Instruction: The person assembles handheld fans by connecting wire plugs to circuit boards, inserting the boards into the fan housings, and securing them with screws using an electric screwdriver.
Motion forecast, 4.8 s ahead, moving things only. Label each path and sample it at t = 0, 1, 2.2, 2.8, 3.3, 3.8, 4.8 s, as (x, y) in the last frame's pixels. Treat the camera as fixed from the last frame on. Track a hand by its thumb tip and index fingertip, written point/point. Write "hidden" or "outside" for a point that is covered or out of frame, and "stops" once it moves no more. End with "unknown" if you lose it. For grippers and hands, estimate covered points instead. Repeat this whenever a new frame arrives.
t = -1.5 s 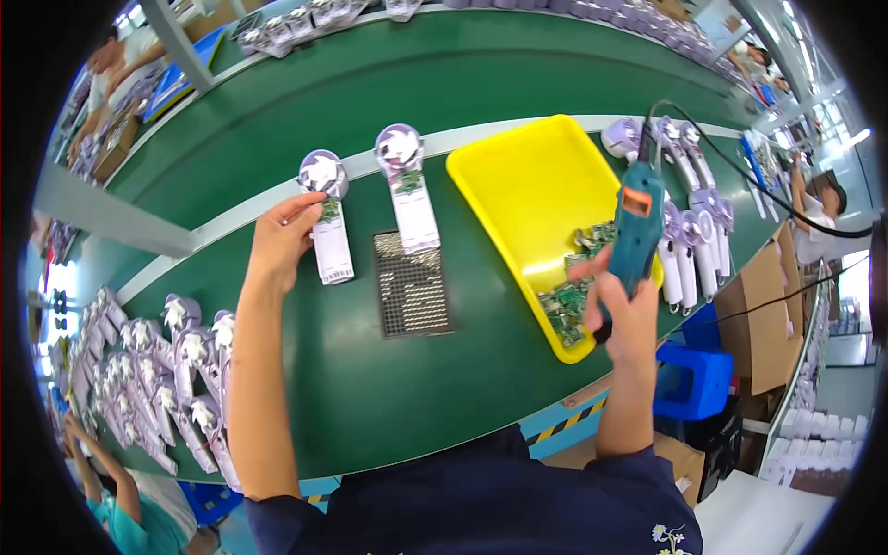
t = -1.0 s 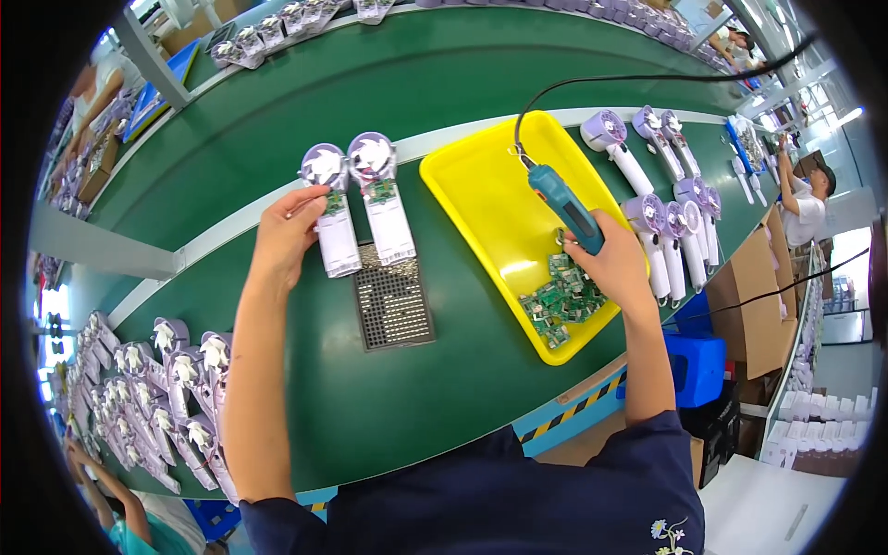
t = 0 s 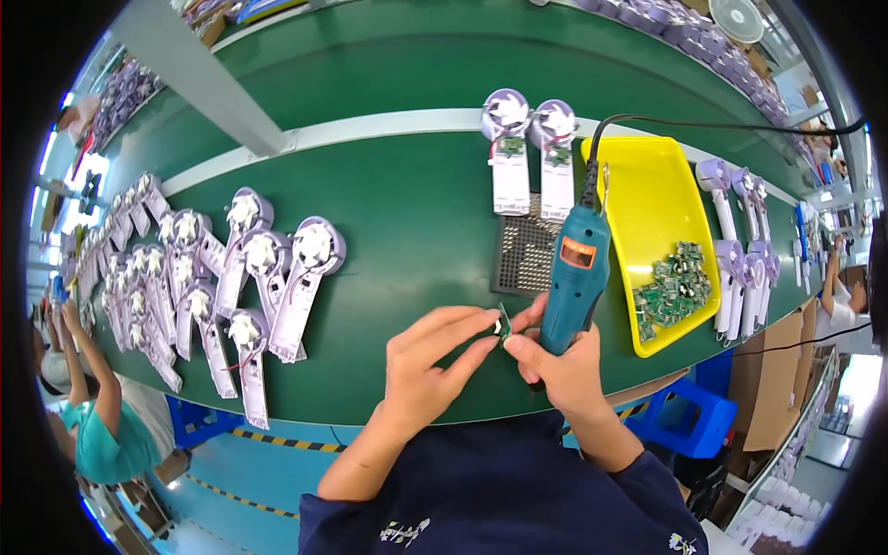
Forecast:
teal electric screwdriver: (574, 284) (513, 332) (522, 336) (528, 306) (527, 320) (537, 312) (471, 335)
lilac handheld fan housing: (304, 284) (304, 284) (304, 284) (304, 284) (322, 265) (421, 315) (460, 350)
small green circuit board: (502, 323) (476, 364) (481, 369) (483, 348) (484, 358) (498, 347) (461, 358)
left hand: (490, 339)/(491, 313) (462, 368)/(462, 351) (467, 374)/(465, 357) (303, 309)/(282, 273) (332, 268)/(338, 253) (425, 324)/(428, 316) (442, 334)/(436, 323)
right hand: (511, 338)/(530, 312) (476, 387)/(478, 343) (481, 391)/(482, 345) (483, 367)/(478, 333) (483, 381)/(485, 343) (501, 370)/(505, 335) (480, 369)/(485, 336)

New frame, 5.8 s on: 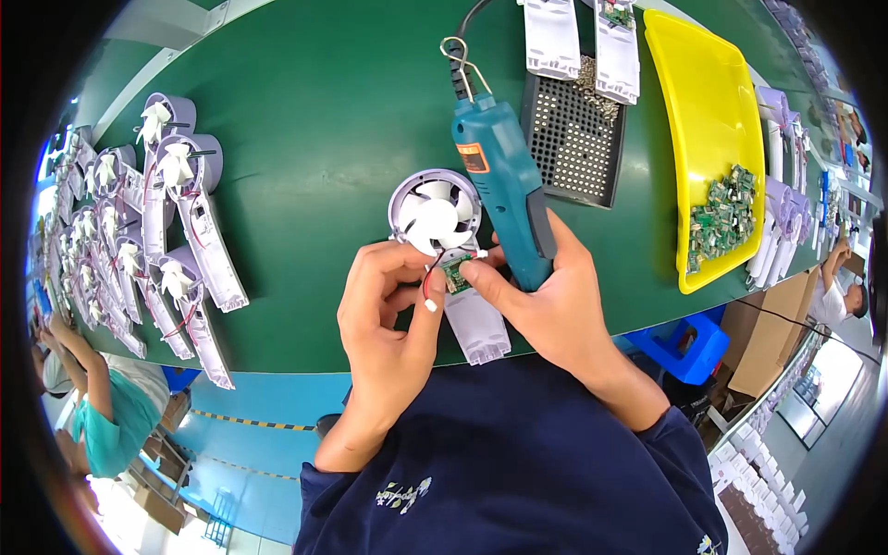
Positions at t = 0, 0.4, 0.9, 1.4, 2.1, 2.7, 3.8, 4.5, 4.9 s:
teal electric screwdriver: (505, 191) (502, 189) (502, 184) (504, 184) (498, 186) (513, 178) (760, 130) (766, 143) (737, 383)
lilac handheld fan housing: (455, 266) (454, 266) (455, 264) (457, 263) (453, 262) (464, 253) (475, 203) (478, 201) (481, 200)
small green circuit board: (458, 275) (457, 274) (460, 274) (460, 275) (460, 276) (468, 258) (478, 209) (482, 205) (488, 203)
left hand: (438, 277)/(425, 256) (438, 277)/(431, 260) (439, 278)/(437, 263) (435, 277)/(433, 264) (440, 283)/(437, 264) (464, 283)/(448, 249) (469, 227)/(462, 193) (476, 221)/(468, 192) (479, 219)/(473, 184)
right hand: (469, 266)/(496, 241) (468, 267)/(496, 239) (467, 266)/(491, 231) (469, 266)/(493, 233) (465, 269)/(487, 228) (481, 262)/(495, 230) (791, 243)/(686, 66) (791, 253)/(685, 62) (742, 399)/(693, 322)

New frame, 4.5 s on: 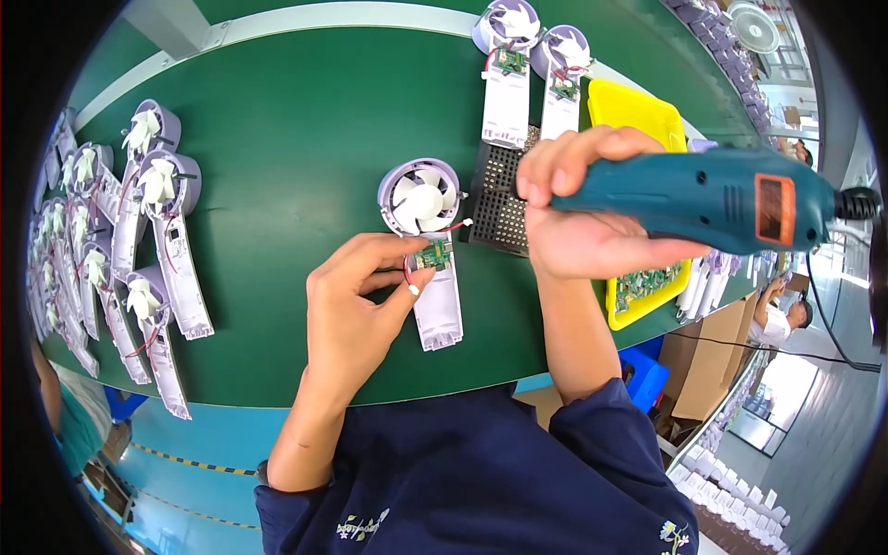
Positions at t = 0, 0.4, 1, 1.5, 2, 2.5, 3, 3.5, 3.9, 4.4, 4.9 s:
teal electric screwdriver: (680, 197) (656, 377) (628, 373) (680, 307) (497, 258) (501, 261) (492, 251) (571, 262) (686, 210) (648, 215) (644, 240)
lilac handheld fan housing: (429, 251) (431, 251) (432, 250) (431, 252) (430, 295) (429, 300) (422, 286) (398, 143) (445, 87) stops
small green circuit board: (431, 255) (435, 255) (437, 254) (436, 254) (433, 298) (432, 303) (426, 288) (397, 143) (448, 82) stops
left hand: (425, 270)/(419, 243) (428, 268)/(425, 236) (426, 267)/(426, 235) (429, 269)/(427, 238) (424, 314)/(417, 281) (425, 319)/(417, 286) (415, 303)/(408, 269) (386, 156)/(388, 128) (398, 112)/(381, 43) (371, 242)/(370, 204) (544, 327)/(563, 268)
right hand: (706, 281)/(615, 139) (665, 392)/(612, 336) (618, 371)/(550, 299) (709, 385)/(644, 262) (459, 314)/(459, 282) (456, 319)/(456, 294) (447, 307)/(453, 293) (517, 302)/(521, 281) (670, 239)/(681, 229) (648, 243)/(668, 221) (567, 283)/(590, 249)

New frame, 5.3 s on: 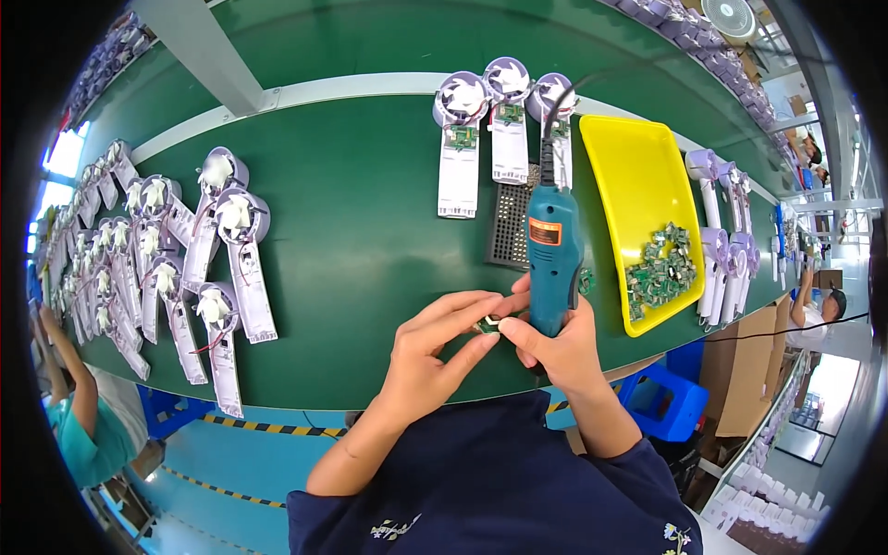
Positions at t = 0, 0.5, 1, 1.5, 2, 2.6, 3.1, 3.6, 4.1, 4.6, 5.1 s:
teal electric screwdriver: (552, 259) (540, 290) (515, 365) (548, 319) (534, 300) (523, 333) (510, 358) (531, 283) (526, 276) (548, 292) (477, 300)
lilac handheld fan housing: (246, 262) (246, 262) (246, 262) (246, 262) (246, 262) (246, 262) (246, 262) (246, 262) (252, 256) (374, 281) (426, 314)
small green circuit board: (488, 325) (477, 330) (477, 336) (473, 337) (460, 324) (468, 357) (469, 336) (478, 323) (471, 323) (499, 340) (457, 326)
left hand: (490, 337)/(496, 292) (481, 355)/(484, 292) (477, 358)/(480, 299) (482, 358)/(480, 301) (473, 337)/(467, 304) (468, 366)/(465, 336) (467, 346)/(459, 322) (314, 315)/(286, 280) (256, 277)/(257, 240) (359, 299)/(368, 285) (404, 310)/(399, 303)
right hand: (506, 323)/(518, 287) (484, 343)/(500, 295) (481, 365)/(496, 322) (483, 354)/(498, 314) (481, 345)/(496, 296) (477, 368)/(488, 332) (477, 364)/(497, 329) (488, 347)/(488, 307) (484, 346)/(468, 303) (507, 360)/(494, 320) (471, 346)/(472, 310)

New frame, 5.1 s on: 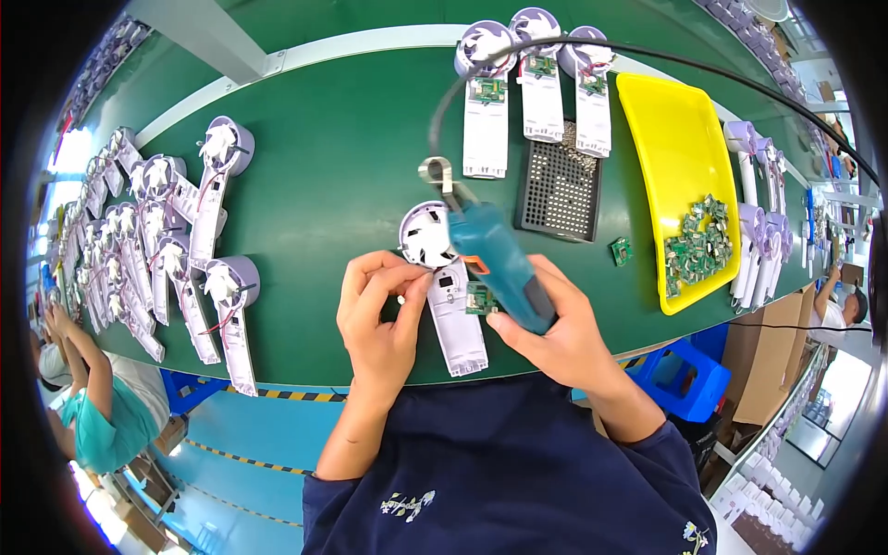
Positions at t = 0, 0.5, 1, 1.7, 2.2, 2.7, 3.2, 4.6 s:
teal electric screwdriver: (502, 269) (453, 276) (483, 245) (469, 245) (751, 217) (710, 154) (699, 142) (692, 269)
lilac handheld fan housing: (447, 284) (449, 293) (451, 290) (449, 292) (463, 267) (477, 252) stops
small green circuit board: (480, 298) (448, 302) (457, 298) (451, 297) (465, 277) (478, 262) (481, 263) (487, 259)
left hand: (423, 280)/(418, 273) (425, 286)/(416, 277) (435, 296)/(424, 284) (445, 307)/(446, 278) (456, 294)/(454, 263) (471, 278)/(469, 246) (475, 280)/(472, 248) (478, 286)/(480, 249)
right hand: (495, 320)/(497, 280) (473, 320)/(472, 275) (460, 299)/(480, 272) (461, 292)/(473, 280) (777, 292)/(671, 179) (737, 245)/(664, 106) (738, 225)/(658, 92) (746, 331)/(686, 226)

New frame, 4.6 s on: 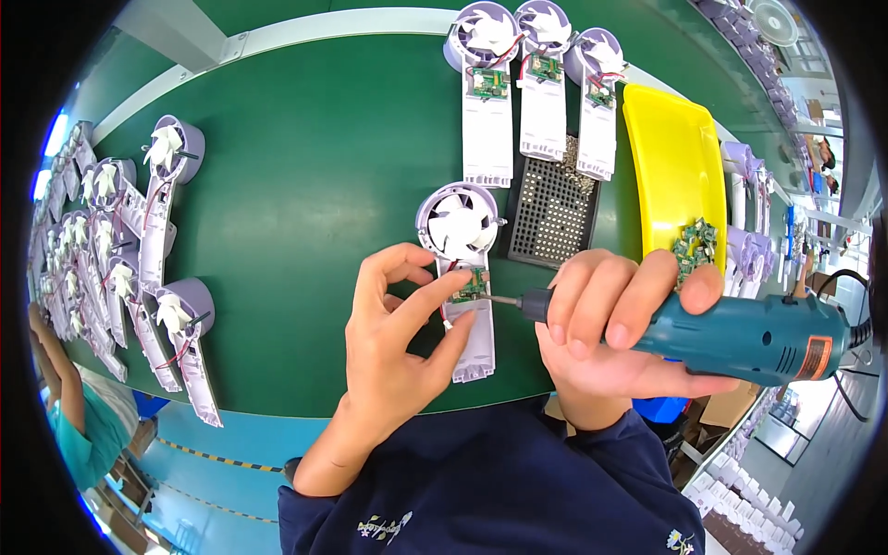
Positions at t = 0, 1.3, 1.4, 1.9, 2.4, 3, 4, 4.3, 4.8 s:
teal electric screwdriver: (701, 333) (694, 329) (696, 368) (681, 406) (647, 452) (557, 266) (532, 266) (537, 280) (509, 262)
lilac handheld fan housing: (465, 277) (464, 279) (466, 279) (468, 279) (472, 278) (473, 285) (449, 294) (450, 300) (441, 298)
small green circuit board: (469, 284) (468, 284) (470, 286) (472, 286) (478, 285) (477, 290) (451, 301) (451, 310) (446, 304)
left hand: (457, 313)/(462, 276) (462, 311)/(462, 291) (461, 308)/(462, 277) (462, 306)/(462, 277) (469, 303)/(465, 270) (454, 306)/(450, 272) (419, 313)/(418, 290) (416, 320)/(406, 311) (420, 318)/(413, 311)
right hand: (740, 393)/(709, 298) (733, 393)/(679, 298) (725, 433)/(682, 336) (676, 469)/(631, 363) (631, 498)/(570, 398) (507, 312)/(513, 282) (475, 319)/(484, 288) (473, 329)/(480, 304) (480, 311)/(482, 291)

